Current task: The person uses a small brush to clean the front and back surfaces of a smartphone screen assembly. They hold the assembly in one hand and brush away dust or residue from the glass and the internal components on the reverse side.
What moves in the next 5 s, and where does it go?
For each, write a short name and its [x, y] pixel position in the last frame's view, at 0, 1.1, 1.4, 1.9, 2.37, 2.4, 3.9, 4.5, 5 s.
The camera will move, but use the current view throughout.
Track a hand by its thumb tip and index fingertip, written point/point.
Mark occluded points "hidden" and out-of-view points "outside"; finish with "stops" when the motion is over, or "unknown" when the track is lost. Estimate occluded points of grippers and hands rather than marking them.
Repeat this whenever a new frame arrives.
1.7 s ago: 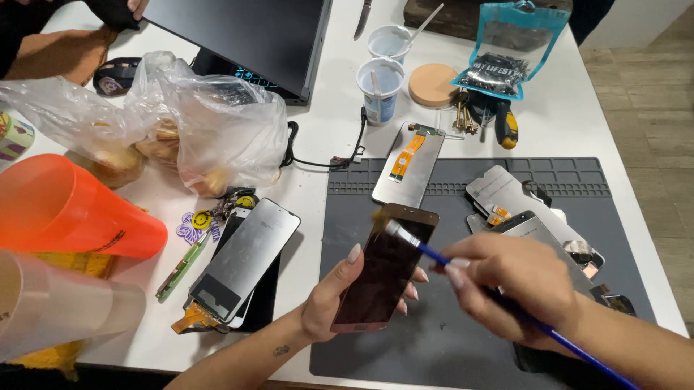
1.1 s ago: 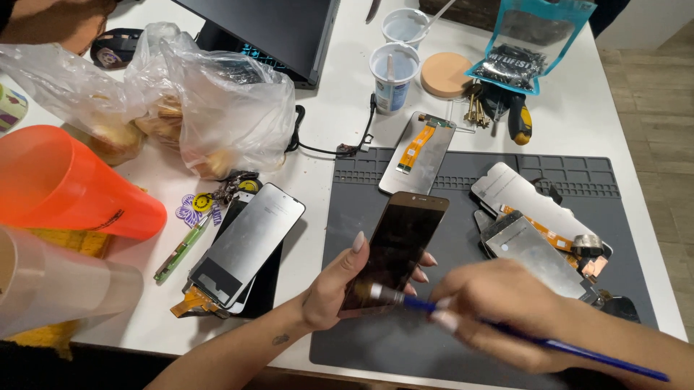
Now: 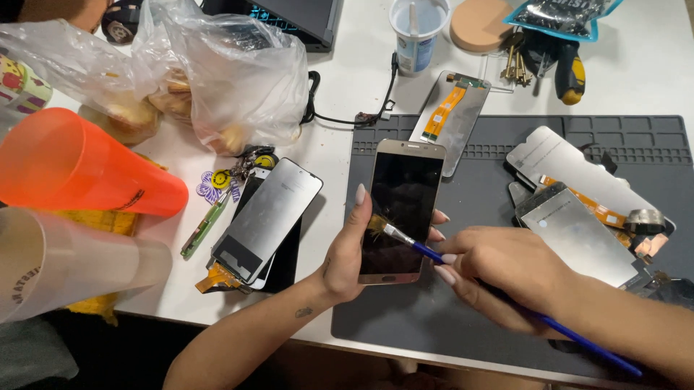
gold-framed phone screen with copper back: [400, 212] [382, 197] [378, 194] [379, 199] [372, 196] [371, 196] [353, 188] [361, 188] [365, 193]
small blue-handled brush: [504, 297] [472, 326] [485, 334] [482, 324] [482, 322] [483, 316] [512, 300] [488, 317] [467, 316]
left hand: [362, 187]/[439, 218] [341, 181]/[420, 199] [336, 175]/[418, 194] [334, 179]/[419, 198] [325, 178]/[410, 187] [324, 178]/[408, 182] [307, 182]/[398, 179] [316, 184]/[401, 179] [319, 193]/[383, 175]
right hand: [441, 270]/[466, 284] [429, 324]/[467, 322] [443, 320]/[485, 329] [447, 333]/[469, 324] [452, 320]/[466, 310] [451, 323]/[461, 311] [446, 281]/[448, 274] [432, 314]/[436, 299] [427, 320]/[441, 308]

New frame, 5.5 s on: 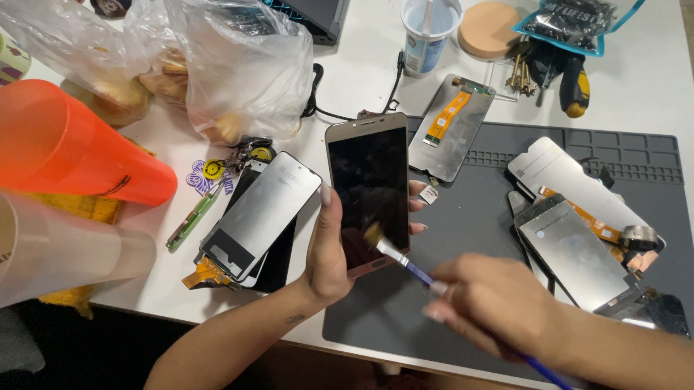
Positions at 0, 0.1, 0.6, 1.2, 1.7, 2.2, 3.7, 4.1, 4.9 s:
gold-framed phone screen with copper back: [371, 194] [371, 193] [375, 199] [374, 201] [375, 220] [379, 220] [407, 235] [418, 235] [397, 227]
small blue-handled brush: [477, 314] [467, 320] [490, 290] [468, 324] [497, 300] [483, 310] [527, 289] [508, 309] [532, 282]
left hand: [322, 189]/[410, 187] [323, 191]/[411, 187] [326, 197]/[412, 204] [324, 207]/[414, 197] [324, 215]/[413, 191] [330, 224]/[418, 207] [367, 226]/[438, 229] [385, 234]/[437, 219] [352, 216]/[434, 218]
right hand: [441, 295]/[446, 286] [431, 320]/[441, 308] [458, 268]/[469, 269] [435, 332]/[431, 304] [459, 275]/[471, 276] [453, 319]/[443, 281] [488, 269]/[506, 266] [468, 311]/[475, 289] [491, 263]/[501, 255]

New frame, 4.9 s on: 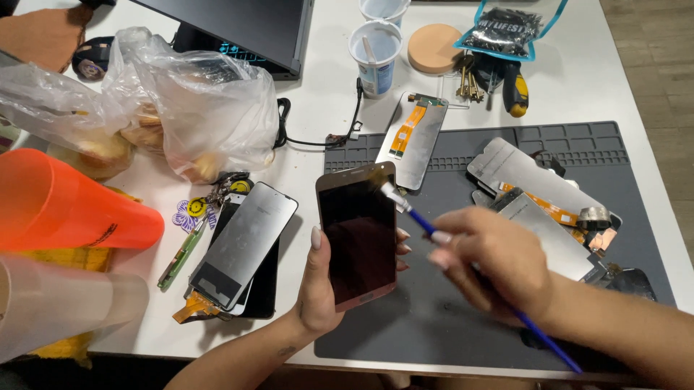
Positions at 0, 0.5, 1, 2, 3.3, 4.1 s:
gold-framed phone screen with copper back: [360, 236] [350, 230] [366, 240] [352, 227] [364, 226] [353, 223]
small blue-handled brush: [477, 269] [481, 291] [469, 298] [465, 335] [491, 313] [501, 264]
left hand: [315, 231]/[395, 223] [301, 222]/[387, 220] [326, 233]/[394, 270] [308, 209]/[390, 236] [319, 208]/[402, 241] [303, 208]/[390, 220]
right hand: [441, 256]/[449, 248] [441, 272]/[446, 266] [435, 294]/[426, 272] [407, 339]/[427, 335] [459, 322]/[443, 308] [468, 255]/[462, 252]

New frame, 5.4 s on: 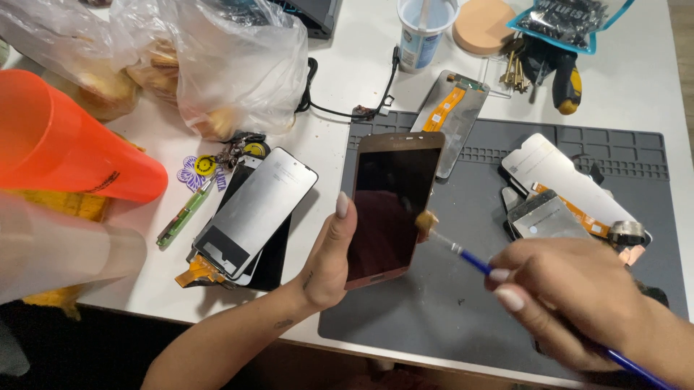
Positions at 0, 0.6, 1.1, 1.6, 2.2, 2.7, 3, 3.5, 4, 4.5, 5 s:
gold-framed phone screen with copper back: [390, 209] [372, 199] [378, 201] [391, 208] [401, 220] [415, 233] [418, 241] [409, 226] [397, 212] [404, 220] [402, 222]
small blue-handled brush: [548, 309] [527, 337] [482, 338] [499, 337] [518, 316] [547, 290] [572, 275] [599, 299] [578, 278] [538, 260] [536, 278]
left hand: [346, 198]/[406, 225] [318, 177]/[412, 207] [336, 173]/[415, 211] [355, 177]/[425, 225] [372, 182]/[433, 235] [380, 192]/[442, 260] [388, 195]/[445, 271] [375, 189]/[443, 222] [359, 175]/[431, 204] [370, 182]/[435, 233] [369, 186]/[435, 228]
right hand: [511, 290]/[499, 285] [457, 316]/[509, 320] [450, 364]/[448, 330] [439, 329]/[468, 324] [454, 288]/[506, 295] [469, 279]/[469, 255] [494, 233]/[515, 232] [506, 246]/[557, 261] [497, 232]/[510, 240] [483, 231]/[478, 226] [476, 242]/[475, 239]

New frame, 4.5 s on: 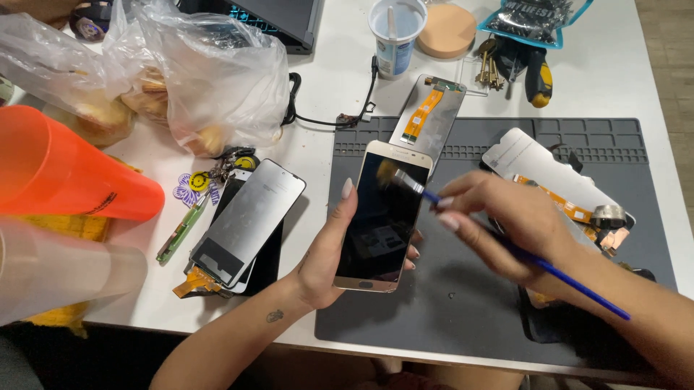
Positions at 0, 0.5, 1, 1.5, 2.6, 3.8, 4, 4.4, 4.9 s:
gold-framed phone screen with copper back: [383, 216] [381, 218] [393, 224] [382, 213] [385, 200] [250, 207] [240, 212] [240, 209] [232, 225]
small blue-handled brush: [504, 243] [506, 261] [502, 280] [497, 286] [449, 358] [597, 299] [633, 263] [683, 249] [610, 224]
left hand: [346, 182]/[414, 226] [345, 186]/[414, 222] [351, 192]/[420, 248] [337, 186]/[417, 233] [383, 239]/[379, 171] [273, 239]/[205, 192] [267, 236]/[204, 193] [274, 233]/[211, 198] [445, 180]/[401, 120]
right hand: [451, 219]/[448, 216] [449, 230]/[449, 229] [436, 266]/[428, 259] [436, 269]/[436, 265] [415, 357]/[444, 358] [595, 307]/[577, 305] [637, 261]/[637, 269] [648, 209]/[614, 229] [551, 194]/[556, 211]

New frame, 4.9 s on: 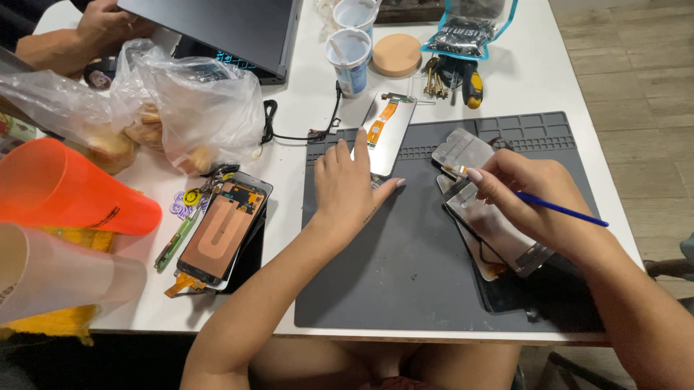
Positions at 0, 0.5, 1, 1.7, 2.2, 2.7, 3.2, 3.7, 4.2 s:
small blue-handled brush: [524, 197] [515, 200] [506, 197] [422, 237] [416, 230] [469, 187] [501, 174] [416, 284] [413, 260]
silver-backed phone screen with orange flex cable: [385, 132] [384, 131] [375, 164] [372, 240] [365, 198] [350, 214] [347, 218] [354, 224] [341, 235]
left hand: [403, 180]/[359, 132] [386, 167]/[356, 128] [361, 202]/[344, 141] [341, 284]/[335, 186] [367, 245]/[368, 177] [321, 191]/[370, 206] [309, 183]/[372, 196] [329, 190]/[382, 208] [322, 205]/[364, 221]
right hand: [473, 177]/[485, 192] [469, 180]/[474, 190] [457, 189]/[451, 176] [389, 271]/[389, 226] [373, 249]/[385, 203] [456, 152]/[429, 186] [542, 154]/[470, 160] [385, 298]/[398, 278] [397, 270]/[393, 264]

